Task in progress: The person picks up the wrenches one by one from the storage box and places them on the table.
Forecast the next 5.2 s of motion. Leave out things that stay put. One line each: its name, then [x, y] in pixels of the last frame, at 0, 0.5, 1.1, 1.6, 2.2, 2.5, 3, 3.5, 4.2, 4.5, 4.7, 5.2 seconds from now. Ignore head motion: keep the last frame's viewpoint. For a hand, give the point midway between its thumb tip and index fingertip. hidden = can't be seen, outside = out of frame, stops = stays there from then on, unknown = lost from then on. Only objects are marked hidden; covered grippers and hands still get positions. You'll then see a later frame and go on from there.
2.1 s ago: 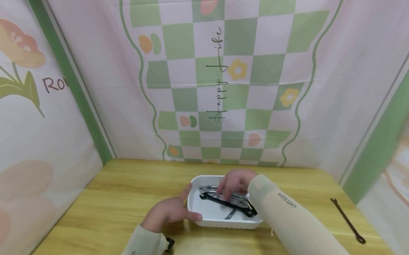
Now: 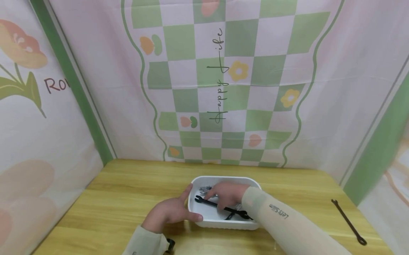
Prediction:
black combination wrench: [222, 207] [223, 203] [221, 192] [223, 184] [225, 180] [227, 174] [234, 168] [262, 162] [282, 192] [283, 203] [283, 208] [284, 209]
right hand: [221, 205] [222, 202] [222, 188] [224, 179] [226, 170] [230, 164] [240, 156] [266, 150] [285, 182] [287, 193] [287, 197] [287, 198]

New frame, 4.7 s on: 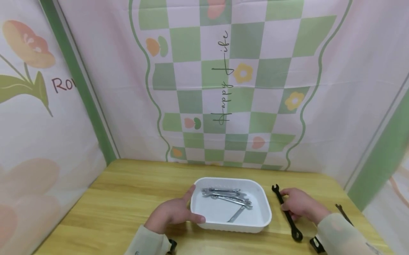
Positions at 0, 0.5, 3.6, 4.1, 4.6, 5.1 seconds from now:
black combination wrench: [286, 212] [287, 212] [348, 227] [347, 227] [345, 226] [344, 224]
right hand: [290, 201] [290, 201] [337, 204] [296, 172] [251, 186] [238, 189]

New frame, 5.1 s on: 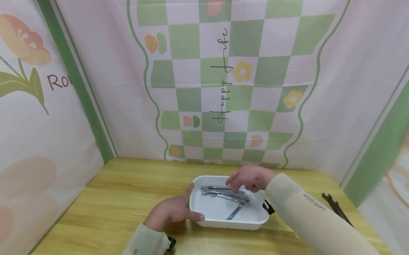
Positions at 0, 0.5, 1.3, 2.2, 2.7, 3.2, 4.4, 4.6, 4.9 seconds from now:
silver open-ended wrench: [229, 198] [229, 198] [229, 203] [228, 204] [221, 207] [224, 205] [228, 205] [226, 197] [226, 187]
right hand: [237, 186] [235, 188] [233, 197] [231, 202] [226, 203] [226, 204] [227, 203] [226, 194] [225, 183]

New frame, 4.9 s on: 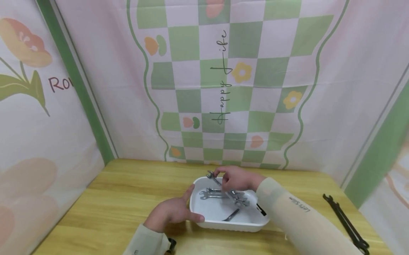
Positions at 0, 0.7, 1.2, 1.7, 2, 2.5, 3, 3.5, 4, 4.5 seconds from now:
silver open-ended wrench: [226, 188] [229, 177] [232, 174] [248, 168] [267, 165] [294, 195] [301, 217] stops
right hand: [225, 184] [231, 172] [236, 167] [253, 159] [272, 158] [299, 186] [304, 209] stops

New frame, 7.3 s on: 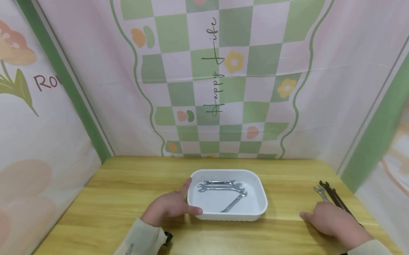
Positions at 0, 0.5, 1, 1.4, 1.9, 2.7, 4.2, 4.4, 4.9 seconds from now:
small silver open-ended wrench: [235, 203] [235, 203] [235, 203] [235, 203] [235, 203] [230, 207] [226, 195] stops

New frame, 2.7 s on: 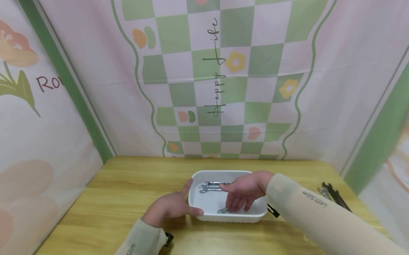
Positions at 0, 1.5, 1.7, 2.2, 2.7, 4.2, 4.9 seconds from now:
small silver open-ended wrench: [231, 209] [228, 196] [228, 196] [226, 196] [223, 195] [225, 187] [220, 172]
right hand: [232, 197] [236, 195] [235, 196] [229, 197] [228, 196] [222, 188] [223, 169]

